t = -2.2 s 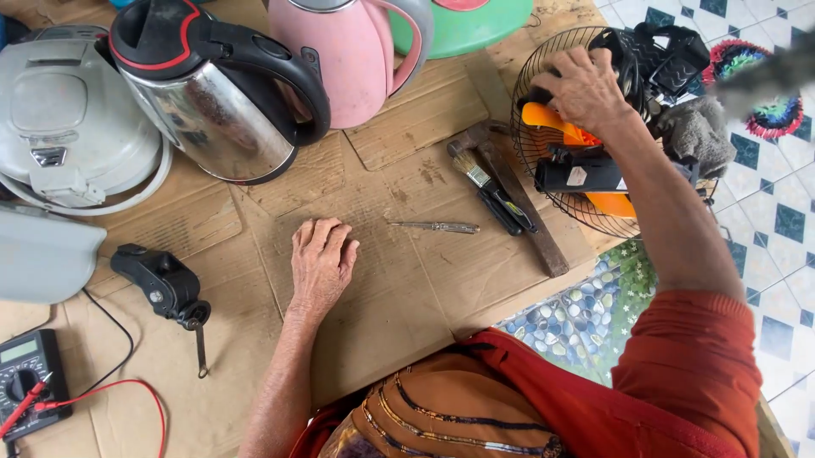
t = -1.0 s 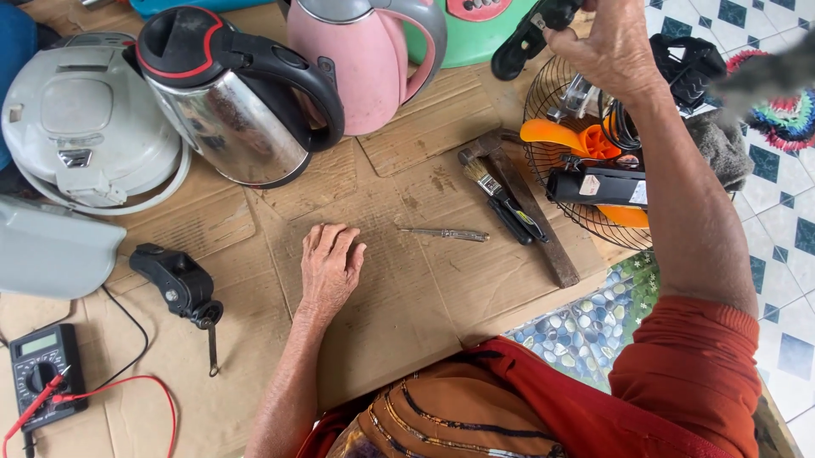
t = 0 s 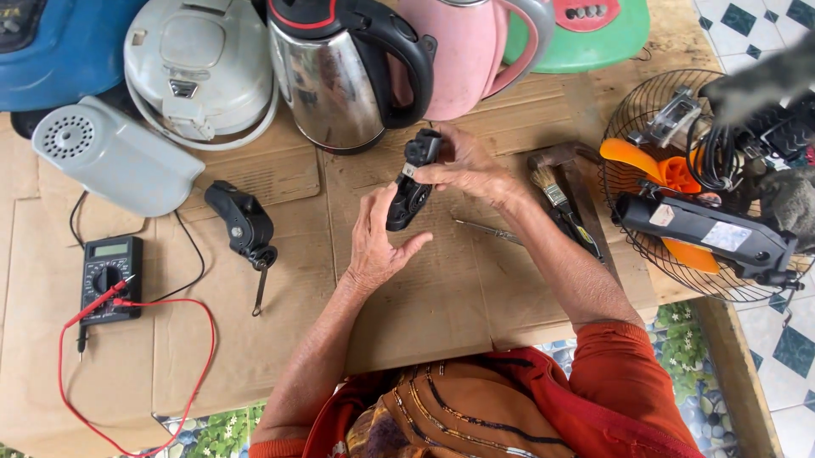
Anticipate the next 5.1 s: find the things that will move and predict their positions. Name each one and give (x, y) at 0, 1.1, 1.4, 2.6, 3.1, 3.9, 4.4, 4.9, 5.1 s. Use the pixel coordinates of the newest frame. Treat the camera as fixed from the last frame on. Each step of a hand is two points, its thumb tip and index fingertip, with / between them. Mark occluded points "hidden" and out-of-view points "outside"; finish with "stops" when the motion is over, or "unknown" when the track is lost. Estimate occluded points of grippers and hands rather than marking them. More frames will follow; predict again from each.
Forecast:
black plastic fan neck joint: (414, 178) (396, 184) (412, 193) (401, 199) (404, 191) (402, 184) (401, 186) stops
clear-handled tester screwdriver: (488, 230) (489, 231) (495, 233) (447, 212) (447, 214) (441, 210) stops
left hand: (428, 230)/(391, 185) (399, 212)/(382, 187) (402, 217)/(396, 184) (392, 208)/(367, 176) (397, 195)/(373, 165) (395, 178)/(389, 166) (385, 175)/(381, 166) stops
right hand: (407, 176)/(419, 148) (498, 228)/(507, 216) (510, 248)/(517, 235) (457, 211)/(459, 205) (452, 218)/(454, 210) (445, 209)/(445, 227) (442, 223)/(450, 219) (438, 211)/(442, 222) (438, 209)/(442, 228)

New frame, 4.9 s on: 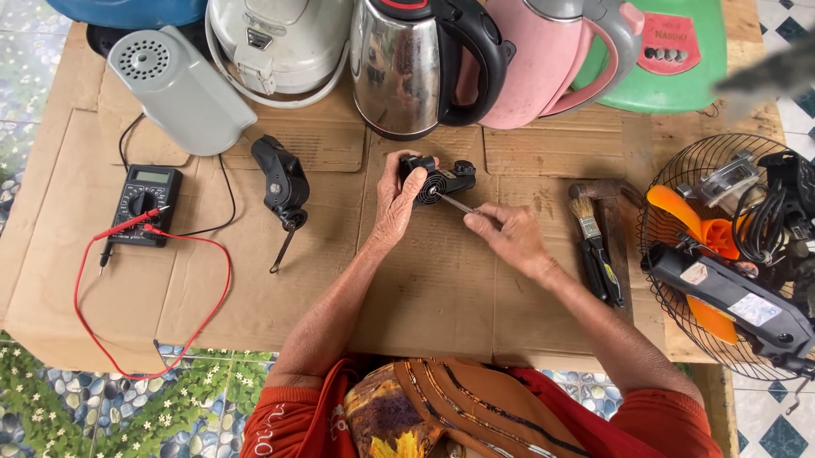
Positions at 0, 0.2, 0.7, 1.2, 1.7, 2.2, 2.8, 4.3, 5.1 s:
black plastic fan neck joint: (438, 178) (437, 180) (430, 182) (428, 180) (432, 183) (430, 184) (430, 184) (436, 197) (427, 180)
left hand: (428, 166)/(425, 155) (425, 168)/(423, 156) (414, 163)/(414, 155) (408, 163)/(409, 155) (417, 167)/(416, 156) (413, 165)/(414, 156) (410, 166)/(412, 156) (426, 179)/(422, 166) (436, 193)/(416, 163)
right hand: (471, 213)/(472, 225) (472, 211)/(471, 231) (465, 215)/(477, 214) (464, 215)/(469, 206) (466, 212)/(465, 223) (465, 217)/(468, 202) (465, 221)/(458, 201) (454, 154)/(430, 158) (443, 136)/(427, 145)

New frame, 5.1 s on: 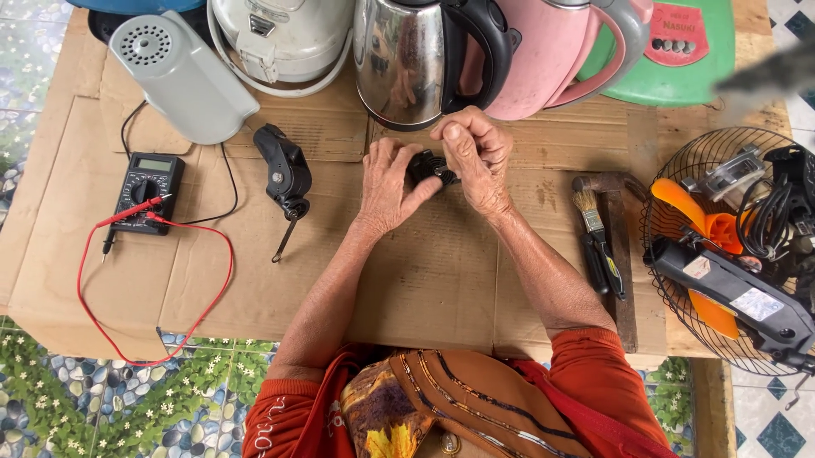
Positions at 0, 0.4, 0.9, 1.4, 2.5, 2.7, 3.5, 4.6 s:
black plastic fan neck joint: (430, 169) (437, 183) (437, 185) stops
left hand: (439, 183)/(420, 151) (437, 208)/(428, 162) (433, 212)/(430, 166) (450, 196)/(447, 169) (450, 216)/(432, 156) stops
right hand: (448, 122)/(432, 131) (455, 124)/(440, 135) (449, 132)/(436, 142) (436, 135)/(415, 148) (451, 155)/(466, 142) (441, 165)/(460, 150) (452, 152)/(459, 134) (445, 162)/(480, 139)

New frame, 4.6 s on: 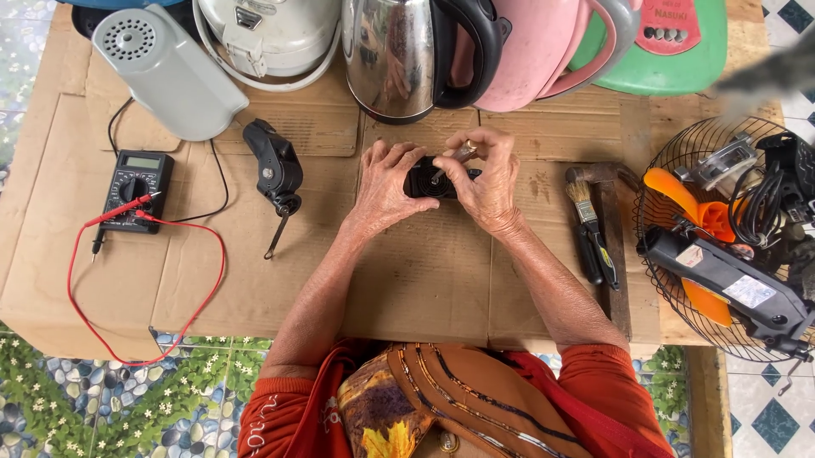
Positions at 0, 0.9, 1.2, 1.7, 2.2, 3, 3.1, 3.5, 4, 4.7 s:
clear-handled tester screwdriver: (457, 158) (456, 157) (446, 163) (439, 164) (452, 163) (446, 165) (446, 163) (441, 166) (438, 167) (448, 168)
right hand: (438, 156)/(471, 131) (441, 156)/(465, 131) (434, 164)/(447, 141) (440, 158)/(429, 144) (440, 160)/(446, 134) (439, 162)/(458, 140) (441, 159)/(455, 141) (431, 168)/(442, 149) (436, 162)/(432, 146) (441, 155)/(449, 137)

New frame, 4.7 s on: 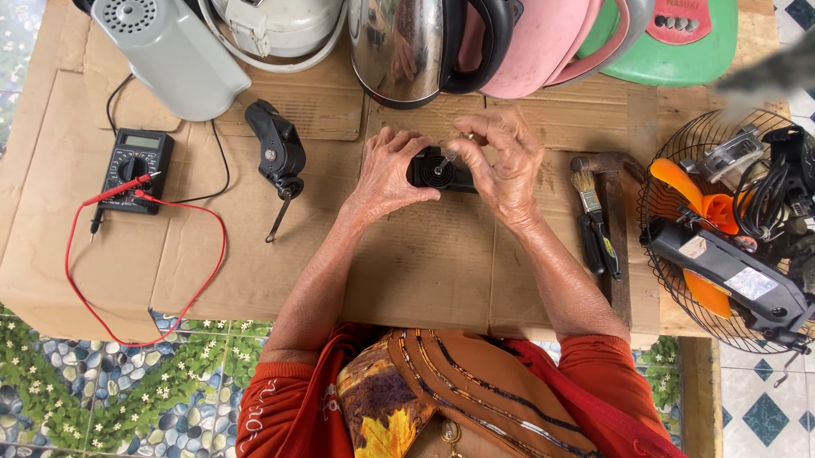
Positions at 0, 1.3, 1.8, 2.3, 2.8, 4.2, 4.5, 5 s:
right hand: (449, 137)/(458, 118) (450, 144)/(449, 117) (444, 146)/(446, 128) (430, 158)/(437, 142) (450, 141)/(442, 132) (459, 130)/(463, 117) (461, 133)/(455, 127) (445, 151)/(473, 111)

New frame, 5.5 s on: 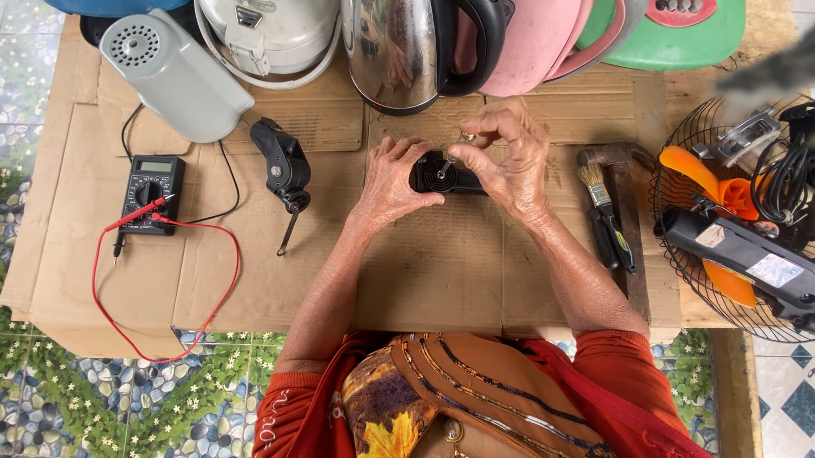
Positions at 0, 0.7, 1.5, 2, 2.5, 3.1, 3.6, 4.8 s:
clear-handled tester screwdriver: (456, 151) (465, 151) (457, 168) (468, 166) (459, 161) (450, 157) (452, 158) (461, 152)
right hand: (450, 140)/(466, 125) (469, 138)/(472, 127) (451, 173)/(446, 165) (470, 138)/(492, 125) (443, 160)/(453, 146) (449, 156)/(453, 133) (451, 141)/(451, 124) (456, 146)/(458, 116)

